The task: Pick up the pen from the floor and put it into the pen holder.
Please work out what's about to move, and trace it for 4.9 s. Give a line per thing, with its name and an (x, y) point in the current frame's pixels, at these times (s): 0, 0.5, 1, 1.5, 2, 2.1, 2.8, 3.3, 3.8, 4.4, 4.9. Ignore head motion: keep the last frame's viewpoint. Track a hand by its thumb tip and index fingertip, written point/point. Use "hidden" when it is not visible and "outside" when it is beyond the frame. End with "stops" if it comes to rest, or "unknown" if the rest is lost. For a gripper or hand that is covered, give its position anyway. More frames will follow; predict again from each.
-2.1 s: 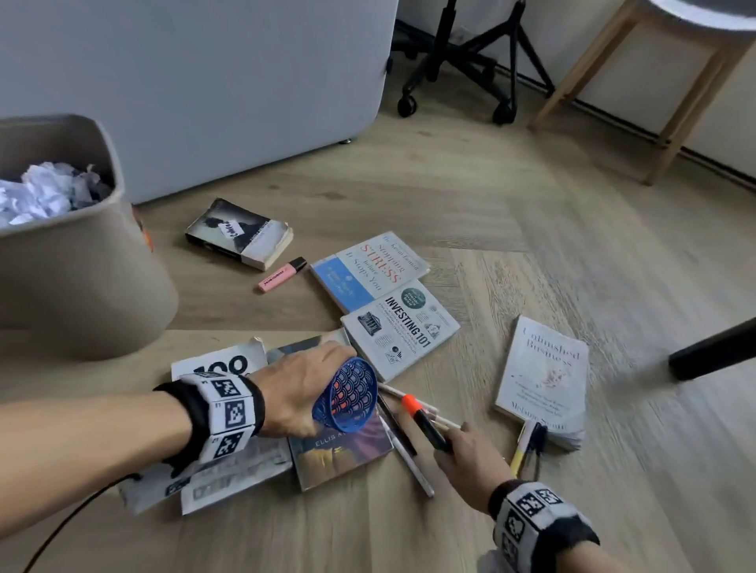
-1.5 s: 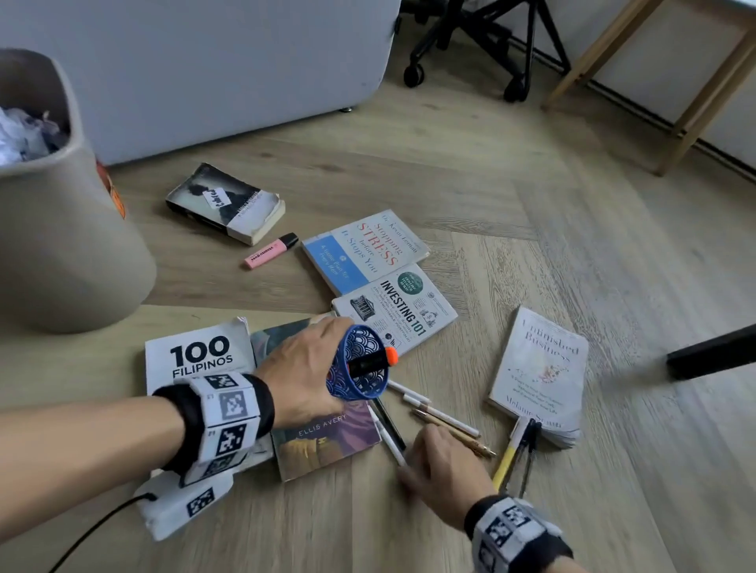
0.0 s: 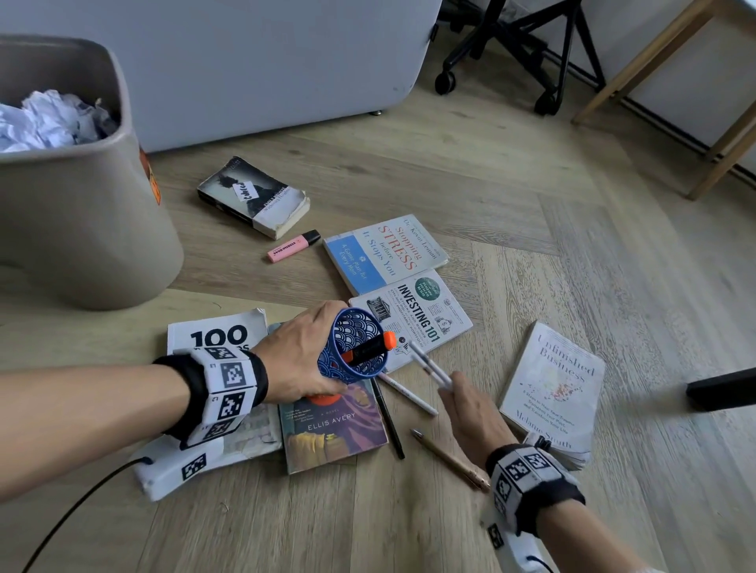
blue mesh pen holder: (353, 345) (351, 343) (356, 347) (354, 346) (358, 344) (365, 344) (360, 343) (354, 343) (361, 352) (381, 364) (383, 364)
black highlighter with orange cap: (370, 347) (369, 346) (389, 344) (372, 339) (376, 338) (381, 339) (378, 338) (374, 337) (381, 347) (401, 363) hidden
bunch of white pens: (430, 367) (430, 350) (388, 358) (377, 356) (383, 356) (391, 359) (386, 359) (378, 352) (396, 367) (415, 391) hidden
thin black pen: (389, 421) (389, 421) (389, 421) (389, 421) (418, 317) (400, 337) (383, 411) (407, 421) (456, 396) (461, 485) hidden
gold pen: (450, 460) (450, 460) (450, 460) (450, 460) (450, 460) (450, 460) (450, 460) (450, 460) (450, 460) (498, 538) (477, 357)
left hand: (353, 391)/(353, 317) (352, 386)/(349, 315) (350, 390)/(356, 319) (355, 390)/(355, 318) (357, 388)/(358, 316) (361, 389)/(359, 315) (361, 387)/(362, 310) (353, 385)/(355, 311) (360, 396)/(364, 322) (377, 408)/(391, 335) (379, 405)/(390, 342)
right hand: (437, 391)/(447, 401) (445, 379)/(455, 391) (399, 371)/(405, 366) (385, 442)/(398, 438) (463, 343)/(465, 345) (441, 358)/(441, 353) (394, 430)/(402, 405) (433, 438)/(436, 424) (466, 423)/(460, 407) (445, 463)/(453, 480) (411, 342)/(413, 356)

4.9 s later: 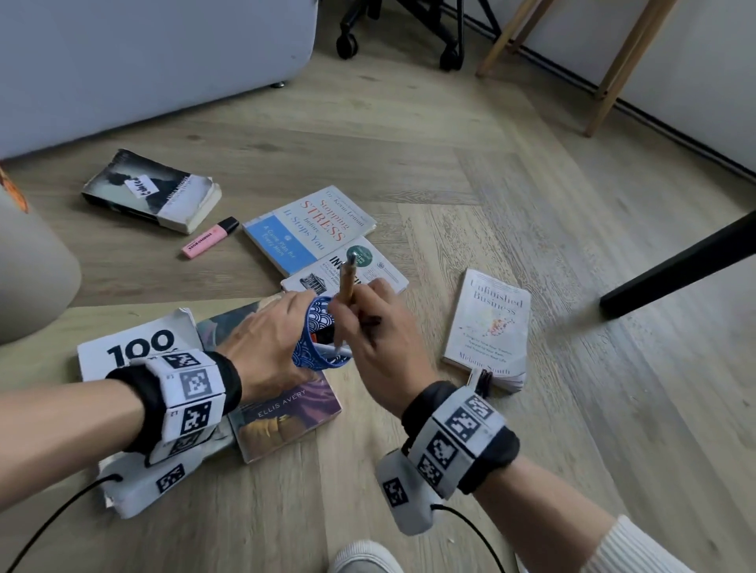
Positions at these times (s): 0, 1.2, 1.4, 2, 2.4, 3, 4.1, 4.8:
blue mesh pen holder: (319, 334) (373, 349) (391, 358) (382, 350) (344, 317) (239, 271) (102, 272) (65, 128)
black highlighter with orange cap: hidden (393, 346) (398, 343) (413, 336) (370, 306) hidden (119, 247) hidden
thin black pen: hidden (403, 377) (407, 377) (420, 375) (375, 339) hidden (151, 274) hidden
gold pen: (347, 287) (404, 355) (406, 354) (414, 349) (359, 321) hidden (54, 240) outside
bunch of yellow and black pens: (480, 382) (418, 331) (408, 350) (393, 366) (353, 331) hidden (106, 275) (70, 88)
white marker with blue cap: hidden (528, 560) (528, 560) (528, 560) hidden hidden (73, 265) outside
pink highlighter: (209, 237) (209, 237) (209, 237) (209, 237) (209, 237) (209, 237) (156, 177) (70, 86)
left hand: (323, 375)/(322, 312) (369, 384)/(381, 325) (392, 398)/(399, 337) (391, 387)/(392, 328) (352, 355)/(346, 293) (242, 314)/(230, 251) (121, 307)/(74, 261) (130, 168)/(73, 87)
right hand: (335, 305)/(341, 318) (420, 344)/(436, 362) (399, 358)/(418, 344) (481, 312)/(473, 324) (509, 512)/(508, 494) (251, 261)/(263, 251) (142, 157)/(154, 154) (16, 121)/(66, 97)

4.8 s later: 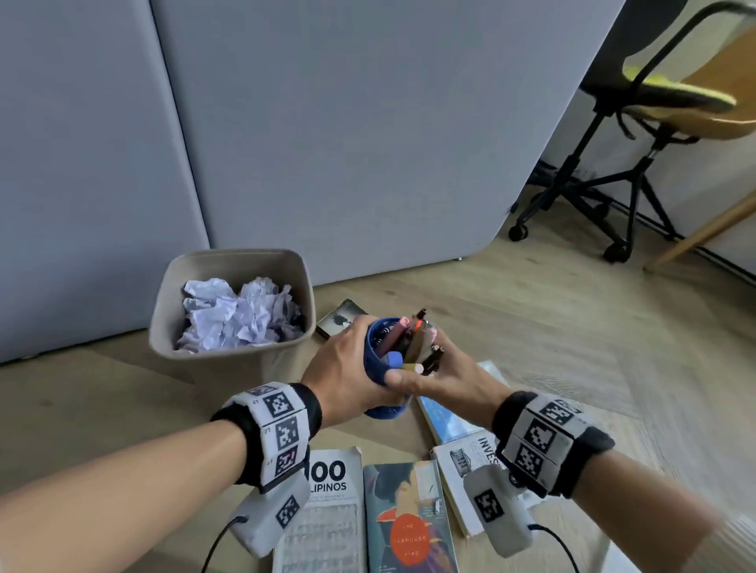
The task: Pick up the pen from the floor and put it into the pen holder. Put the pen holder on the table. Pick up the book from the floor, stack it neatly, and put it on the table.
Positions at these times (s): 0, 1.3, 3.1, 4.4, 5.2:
blue mesh pen holder: (389, 364) (252, 227) hidden hidden hidden
gold pen: (416, 341) (244, 175) hidden hidden hidden
bunch of yellow and black pens: (416, 364) (206, 197) hidden hidden hidden
white marker with blue cap: (393, 359) (254, 151) hidden hidden hidden
pink highlighter: (395, 334) (225, 149) hidden hidden hidden
beige trash bin with crumpled paper: (234, 325) (324, 293) outside stops
left hand: (413, 394)/(393, 331) (286, 233)/(224, 197) unknown
right hand: (384, 376)/(392, 342) (387, 301)/(386, 318) unknown

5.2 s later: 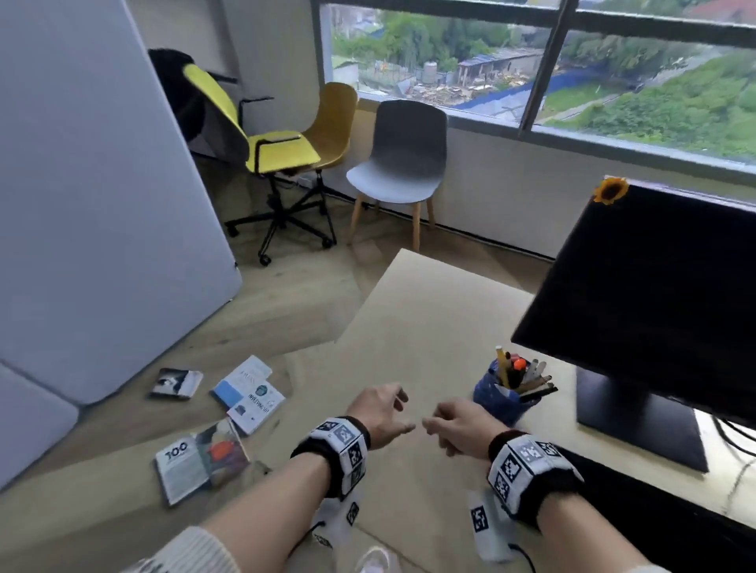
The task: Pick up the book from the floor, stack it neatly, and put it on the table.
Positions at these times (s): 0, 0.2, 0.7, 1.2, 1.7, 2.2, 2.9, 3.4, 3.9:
blue and white Stopping Stress book: (242, 380) (242, 380) (242, 380) (242, 380) (242, 380) (225, 379) (169, 428) (175, 434) (181, 434)
white Unfinished Business book: (319, 403) (319, 403) (319, 403) (319, 403) (319, 403) (319, 403) (319, 403) (305, 399) (290, 395)
left hand: (416, 424)/(404, 404) (288, 437)/(281, 430) outside (72, 469)/(68, 467) (171, 436)/(163, 433) (172, 414)/(165, 411) (162, 424)/(156, 425) (167, 428)/(164, 432) (173, 428)/(167, 433)
right hand: (424, 423)/(433, 434) (325, 437)/(331, 444) (126, 432)/(128, 437) (182, 422)/(190, 420) (238, 386)/(264, 367) (230, 369)/(236, 365) (220, 450)/(236, 448) unknown

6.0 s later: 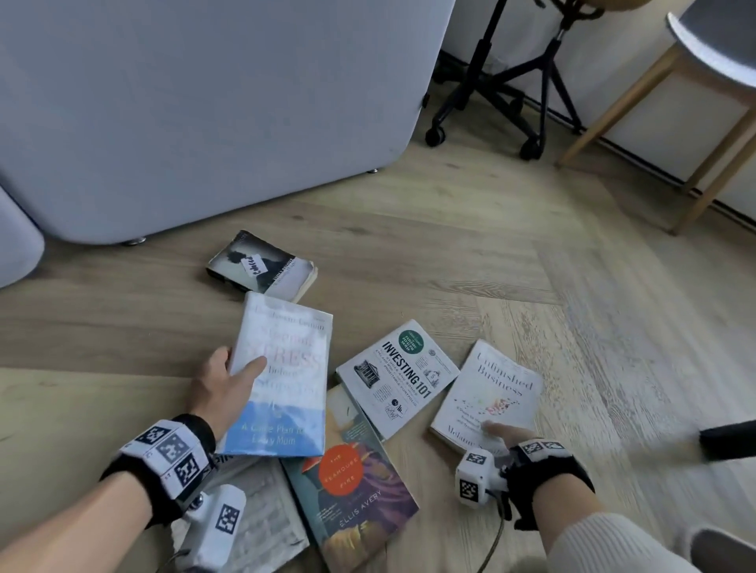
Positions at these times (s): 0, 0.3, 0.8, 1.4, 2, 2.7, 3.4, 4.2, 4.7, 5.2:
blue and white Stopping Stress book: (279, 376) (275, 362) (222, 304) outside (48, 344) (111, 297) (90, 310) (70, 375) (70, 375) hidden
white Investing 101 book: (397, 377) (397, 377) (397, 377) (397, 377) (397, 377) (397, 377) (397, 377) (331, 396) (335, 366) (330, 364)
white Unfinished Business book: (488, 399) (487, 312) (209, 408) outside (164, 547) (123, 311) (72, 360) (97, 405) (97, 405) hidden
colorful Teahouse Fire book: (346, 479) (346, 479) (346, 479) (342, 448) (205, 408) (151, 349) (142, 362) (96, 404) stops
white 100 Filipinos book: (254, 520) (254, 520) (254, 520) (254, 520) (254, 520) (254, 520) (254, 520) (254, 520) (298, 460) (173, 397)
left hand: (263, 356)/(254, 362) (268, 341)/(254, 347) (218, 378)/(195, 368) (11, 485)/outside (176, 407)/(160, 390) (144, 380)/(101, 352) (141, 369)/(98, 372) (220, 487)/(200, 490) (251, 438)/(235, 443) (72, 383)/(107, 382)
right hand: (479, 429)/(482, 439) (522, 299)/(538, 327) (307, 422)/(346, 423) (343, 471)/(358, 461) (192, 442)/(228, 395) (159, 380)/(162, 357) (345, 341)/(375, 321) (364, 427)/(392, 426) (385, 374)/(392, 370) (342, 370)/(374, 380)

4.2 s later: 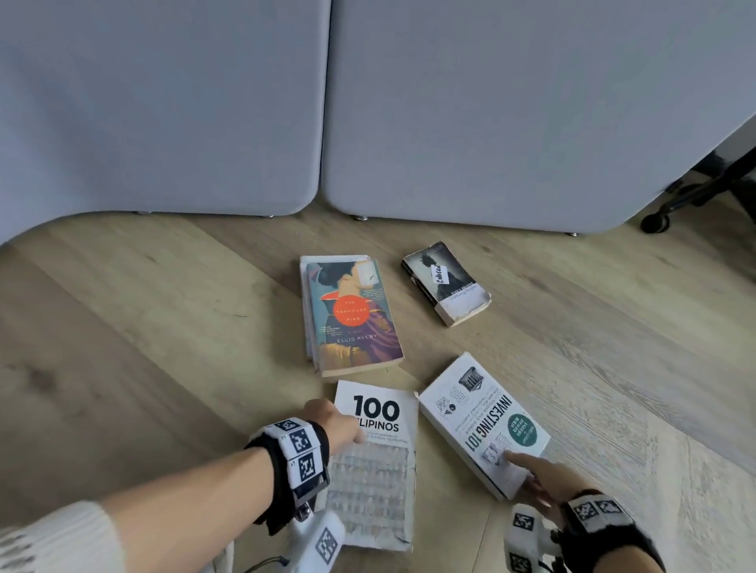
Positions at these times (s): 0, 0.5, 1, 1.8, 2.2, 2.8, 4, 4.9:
white Investing 101 book: (483, 423) (492, 398) (485, 394) (462, 293) (384, 255) (362, 254) (358, 300) (358, 300)
white 100 Filipinos book: (371, 464) (411, 460) (356, 347) (361, 294) (378, 192) (351, 180) (315, 309) hidden
worn black and white Wuthering Heights book: (445, 284) (445, 284) (445, 284) (445, 284) (445, 284) (445, 284) (454, 210) (360, 309)
left hand: (359, 440)/(343, 432) (401, 416)/(383, 412) (326, 304)/(338, 314) (351, 232)/(365, 256) (385, 256)/(363, 218) (363, 234)/(351, 232) (357, 288)/(320, 277) (341, 266)/(342, 289)
right hand: (491, 470)/(511, 488) (529, 434)/(537, 434) (490, 405)/(508, 432) (505, 252)/(499, 251) (384, 246)/(406, 217) (375, 237)/(390, 253) (453, 213)/(458, 243) (359, 315)/(364, 306)

